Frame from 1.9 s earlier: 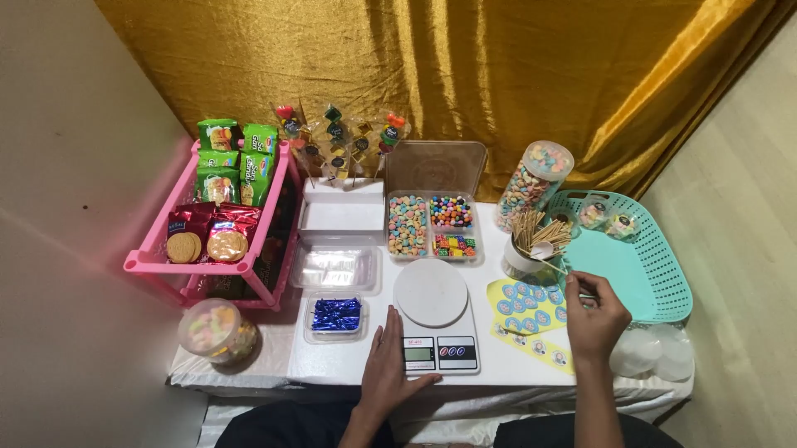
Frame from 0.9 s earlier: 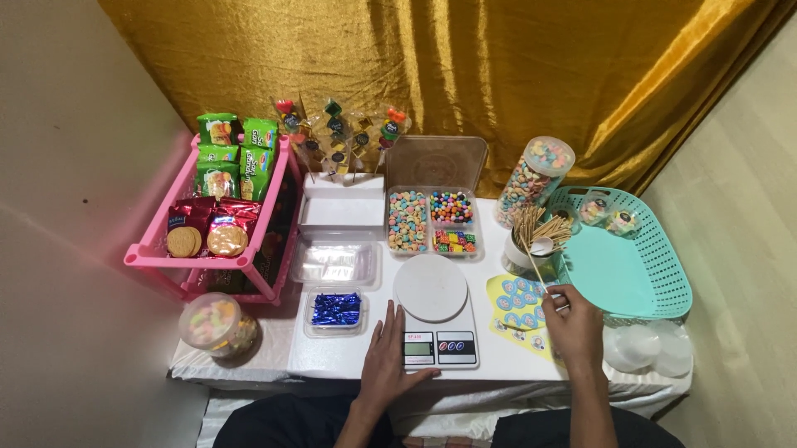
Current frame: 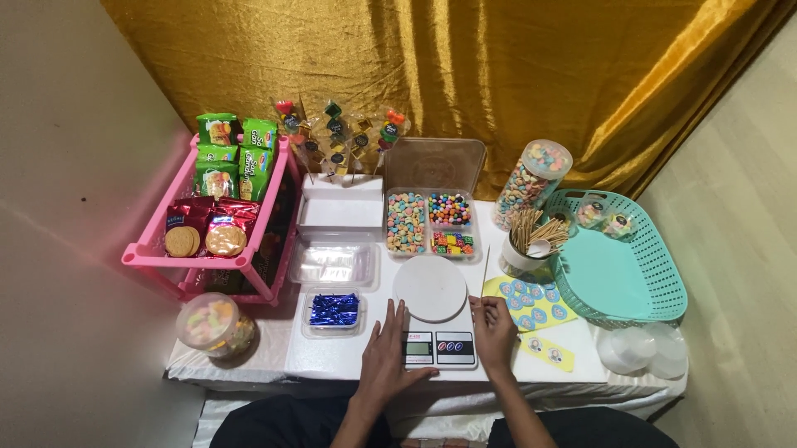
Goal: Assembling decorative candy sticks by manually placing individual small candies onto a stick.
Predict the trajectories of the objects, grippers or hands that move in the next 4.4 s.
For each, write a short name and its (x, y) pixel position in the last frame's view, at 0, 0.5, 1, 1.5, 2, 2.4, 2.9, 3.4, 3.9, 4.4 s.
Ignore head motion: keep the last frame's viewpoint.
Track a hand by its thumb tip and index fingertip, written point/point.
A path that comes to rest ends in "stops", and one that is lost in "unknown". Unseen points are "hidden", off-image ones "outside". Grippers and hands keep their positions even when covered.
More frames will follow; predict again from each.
wooden skewer: (484, 280) (488, 278) (490, 277) (488, 275) (491, 276) (491, 273) (489, 274) (458, 292) (428, 298) (427, 301)
left hand: (438, 375)/(401, 304) (439, 373)/(403, 303) (444, 371)/(404, 303) (444, 372)/(405, 303) (438, 290)/(430, 271) (447, 242)/(446, 234) (447, 242)/(443, 233) (405, 261)/(413, 260) (405, 267)/(411, 264) (407, 268)/(413, 267)
right hand: (477, 306)/(478, 305) (479, 307)/(481, 305) (480, 307)/(482, 303) (479, 305)/(480, 303) (480, 306)/(481, 303) (480, 304)/(482, 301) (478, 304)/(479, 302) (461, 323)/(458, 314) (440, 338)/(441, 339) (439, 341)/(440, 344)

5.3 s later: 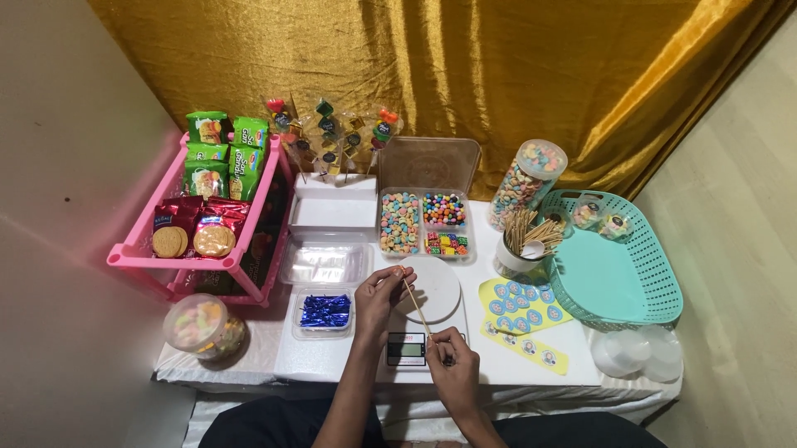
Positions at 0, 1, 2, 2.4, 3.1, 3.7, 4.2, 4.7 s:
orange cube candy: (402, 271) (405, 275) (413, 282) (417, 286) (420, 292) (420, 297) (416, 298) (417, 303)
left hand: (397, 273)/(402, 269) (404, 277)/(406, 270) (414, 286)/(418, 282) (417, 292)/(419, 287) (422, 299)/(422, 292) (422, 302)/(425, 297) (411, 299)/(418, 296) (417, 301)/(422, 301)

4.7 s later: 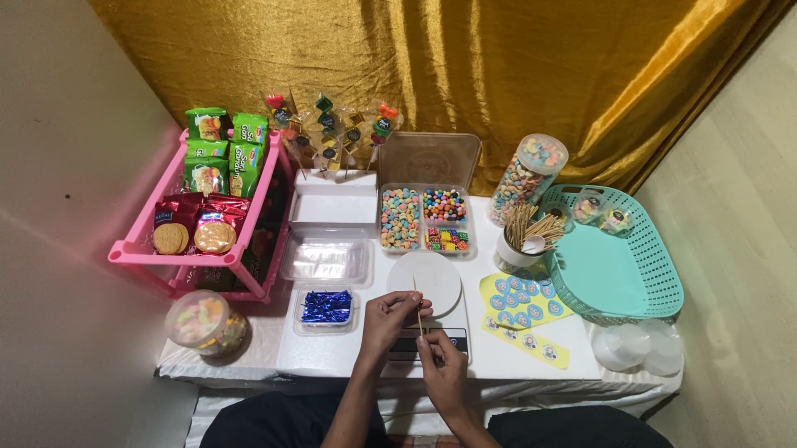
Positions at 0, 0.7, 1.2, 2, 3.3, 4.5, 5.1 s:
wooden skewer: (420, 314) (420, 314) (421, 313) (425, 310) (423, 312) (425, 312) (433, 324)
left hand: (418, 298)/(422, 297) (422, 301)/(426, 301) (422, 302)/(425, 302) (423, 306)/(429, 301) (423, 304)/(428, 302) (428, 302)/(433, 300) (436, 311)/(444, 316)
right hand: (419, 343)/(417, 350) (421, 343)/(416, 347) (421, 343)/(417, 349) (426, 335)/(421, 341) (422, 339)/(417, 343) (425, 337)/(420, 341) (436, 327)/(426, 331)

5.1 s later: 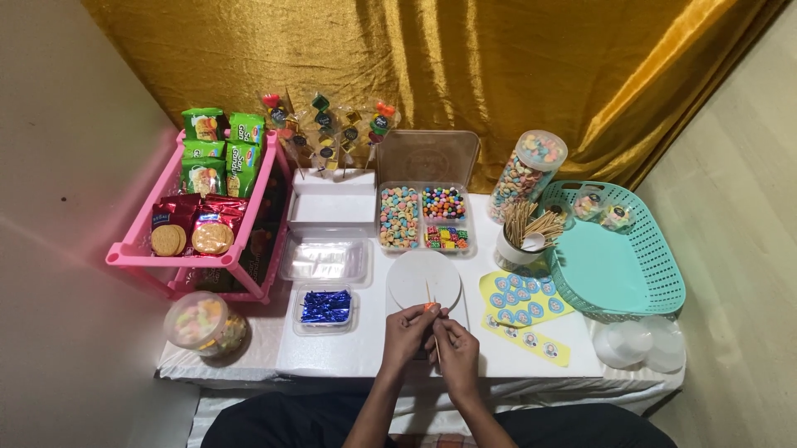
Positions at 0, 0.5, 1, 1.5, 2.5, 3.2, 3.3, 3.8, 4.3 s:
wooden skewer: (433, 322) (437, 324) (444, 321) (450, 315) (452, 315) (451, 315) (446, 316) (432, 323) (431, 324)
orange cube candy: (430, 307) (433, 308) (442, 307) (446, 303) (449, 304) (447, 304) (442, 306) (427, 315) (426, 314)
yellow cube candy: hidden hidden hidden hidden hidden (424, 257) (416, 266) (413, 282) (412, 286)
left hand: (436, 310)/(444, 314) (440, 311)/(446, 314) (432, 305)/(438, 301) (428, 256)/(427, 253) (440, 243)/(440, 238) (419, 259)/(422, 254) (410, 268)/(414, 262) (408, 284)/(416, 277) (408, 284)/(419, 282)
right hand: (436, 325)/(426, 330) (438, 324)/(430, 323) (446, 321)/(441, 318) (449, 315)/(442, 314) (451, 315)/(445, 310) (450, 315)/(445, 310) (446, 317)/(442, 312) (431, 326)/(426, 317) (431, 327)/(426, 318)

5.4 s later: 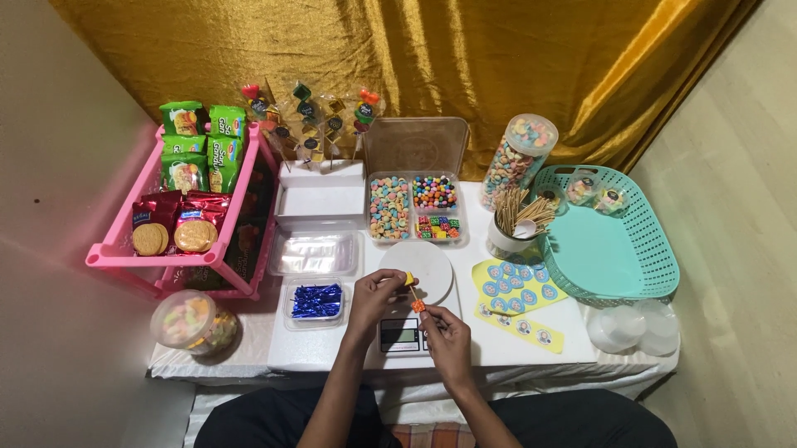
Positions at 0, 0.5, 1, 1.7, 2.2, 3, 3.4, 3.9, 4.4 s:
left hand: (402, 278)/(407, 276) (409, 280)/(414, 280) (414, 282)/(419, 281) (414, 283)/(419, 282) (414, 285)/(419, 283) stops

